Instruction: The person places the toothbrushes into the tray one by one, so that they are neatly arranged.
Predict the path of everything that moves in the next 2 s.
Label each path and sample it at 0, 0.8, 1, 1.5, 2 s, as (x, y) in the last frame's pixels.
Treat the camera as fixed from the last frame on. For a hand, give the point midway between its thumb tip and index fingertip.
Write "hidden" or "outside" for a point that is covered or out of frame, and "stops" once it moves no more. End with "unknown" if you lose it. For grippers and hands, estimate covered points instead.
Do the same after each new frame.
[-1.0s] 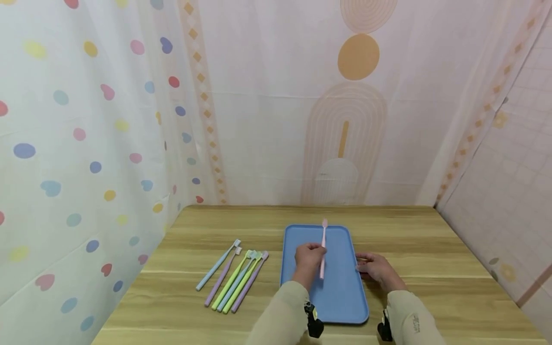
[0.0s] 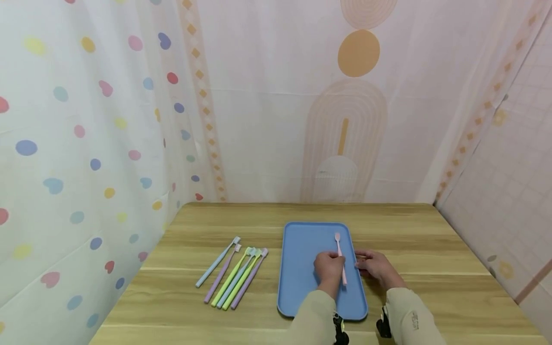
left hand: (329, 256) (328, 261) (327, 260) (317, 251) (311, 241)

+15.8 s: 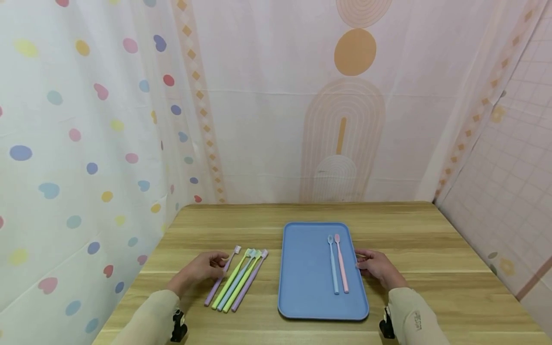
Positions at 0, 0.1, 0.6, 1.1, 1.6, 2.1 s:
purple toothbrush: (223, 275) (223, 275) (223, 275) (222, 275) (218, 268) (233, 245)
left hand: (216, 264) (216, 264) (217, 265) (218, 265) (211, 256) (224, 233)

